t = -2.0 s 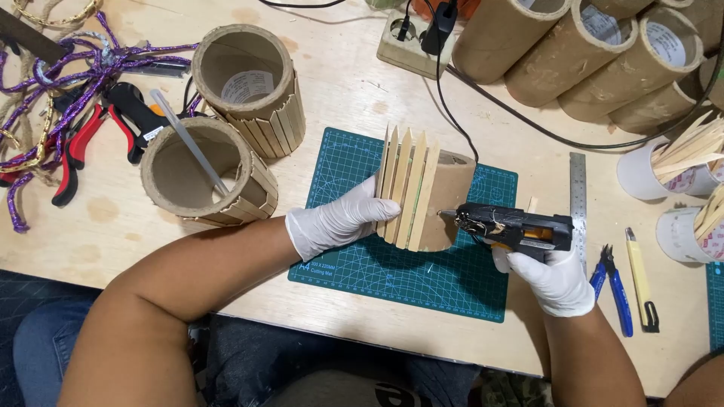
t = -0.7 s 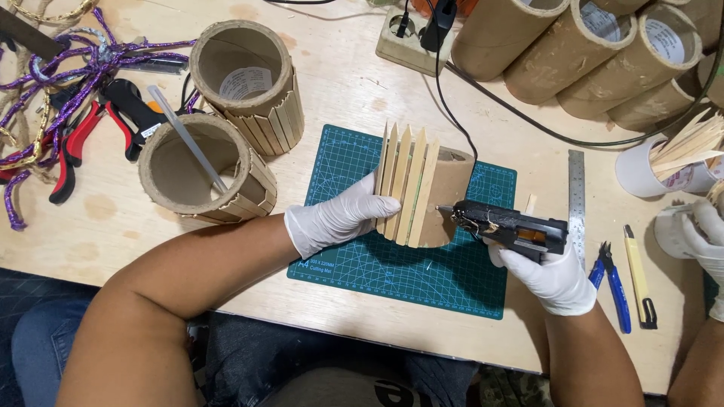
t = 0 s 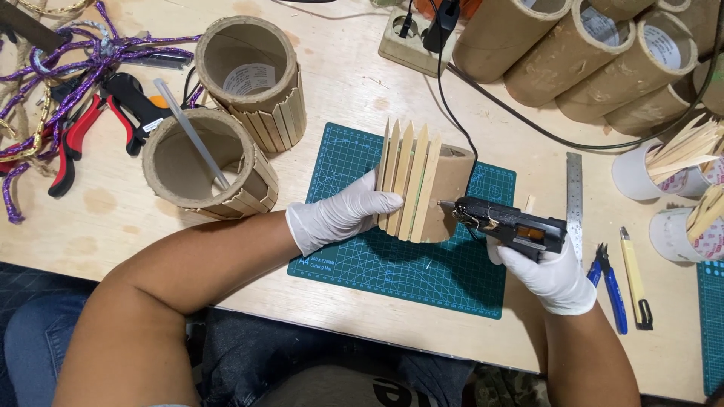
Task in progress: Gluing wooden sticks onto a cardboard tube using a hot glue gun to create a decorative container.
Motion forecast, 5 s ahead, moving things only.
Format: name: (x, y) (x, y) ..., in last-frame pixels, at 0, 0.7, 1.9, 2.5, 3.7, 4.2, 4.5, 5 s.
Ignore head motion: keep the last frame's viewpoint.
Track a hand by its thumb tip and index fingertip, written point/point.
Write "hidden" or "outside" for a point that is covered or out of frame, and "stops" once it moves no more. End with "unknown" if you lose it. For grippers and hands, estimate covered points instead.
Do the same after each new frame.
cardboard tube partly covered with sticks: (424, 188) (423, 186) (423, 182) (413, 170) (420, 178) stops
black hot glue gun: (509, 225) (507, 224) (504, 227) (540, 158) outside stops
left hand: (405, 199)/(412, 161) (403, 197)/(408, 158) (406, 194)/(406, 150) (398, 187)/(408, 139) (409, 196)/(430, 155) (407, 196)/(424, 159) (411, 183)/(419, 148) (407, 186)/(417, 155)
right hand: (490, 246)/(495, 218) (493, 245)/(497, 218) (487, 243)/(491, 224) (569, 179)/(560, 146) outside (723, 189)/outside unknown

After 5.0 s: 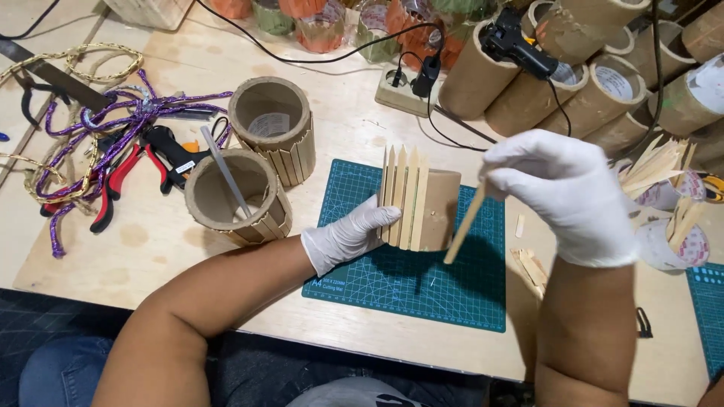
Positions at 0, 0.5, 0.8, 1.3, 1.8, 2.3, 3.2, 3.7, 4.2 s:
pointed wooden stick: (466, 223) (443, 217) (440, 218) (439, 219) (438, 218) stops
right hand: (482, 182)/(486, 151) (447, 172)/(452, 152) (442, 175)/(446, 156) (442, 176)/(446, 157) (439, 176)/(443, 158) stops

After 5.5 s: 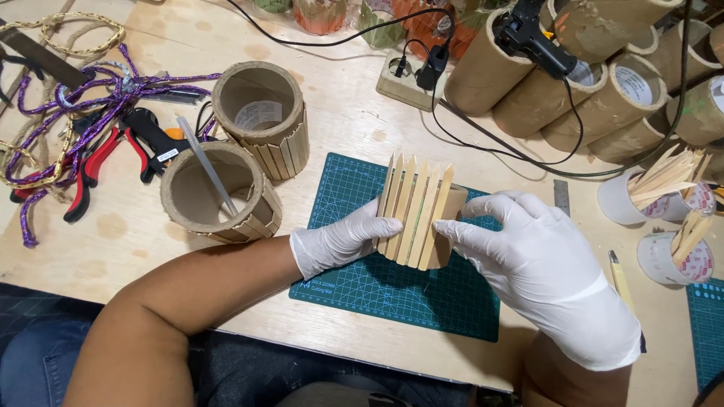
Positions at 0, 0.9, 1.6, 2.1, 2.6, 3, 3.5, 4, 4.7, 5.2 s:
pointed wooden stick: (436, 218) (428, 209) (430, 211) (432, 215) (434, 215) (434, 213) (432, 210) (432, 210) (427, 214) (418, 218)
left hand: (398, 226)/(418, 196) (393, 219)/(413, 194) (393, 219)/(415, 192) (397, 224)/(418, 195) (398, 227)/(412, 194) (397, 224)/(415, 191) (396, 222)/(414, 192) (396, 220)/(414, 190) (410, 230)/(407, 163) (411, 240)/(404, 170)
right hand: (467, 244)/(442, 225) (426, 239)/(432, 188) (434, 243)/(449, 182) (440, 231)/(450, 210) (435, 218)/(464, 229) (433, 215)/(458, 226) (431, 215)/(454, 224) (437, 213)/(459, 210) (456, 194)/(448, 205) (445, 199)/(440, 208)

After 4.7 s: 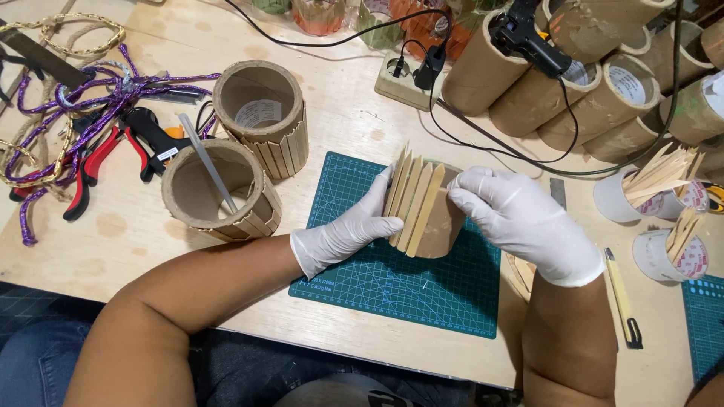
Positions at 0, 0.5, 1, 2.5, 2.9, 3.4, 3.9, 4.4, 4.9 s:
black hot glue gun: (531, 40) (531, 40) (525, 40) (489, 249) (490, 248) (491, 246) (490, 246) (489, 247) (485, 243)
pointed wooden stick: (425, 210) (417, 215) (405, 207) (412, 205) stops
right hand: (454, 191)/(447, 201) (444, 196)/(438, 204) (532, 82)/(543, 47) (478, 274)/(470, 247) (463, 269)/(469, 249) stops

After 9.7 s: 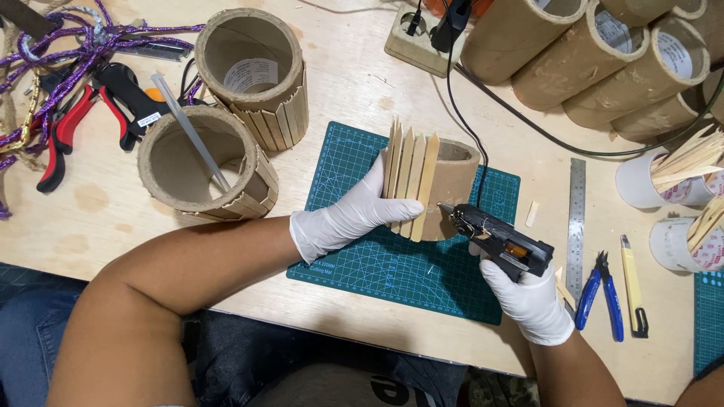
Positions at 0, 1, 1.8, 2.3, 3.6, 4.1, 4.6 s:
black hot glue gun: (503, 239) (499, 244) (583, 103) (583, 4) stops
pointed wooden stick: (427, 187) (423, 188) (425, 209) (419, 190) (428, 197) stops
bunch of wooden sticks: hidden hidden hidden hidden (715, 211) (610, 227) (460, 249)
left hand: (421, 211)/(405, 144) (423, 210)/(397, 135) (423, 229)/(411, 141) (417, 211)/(414, 143) (428, 217)/(412, 144) stops
right hand: (466, 256)/(476, 235) (469, 256)/(480, 235) (583, 143)/(584, 100) (631, 26)/outside (677, 205)/(697, 217) (654, 208)/(666, 205) (489, 221)/(486, 201)

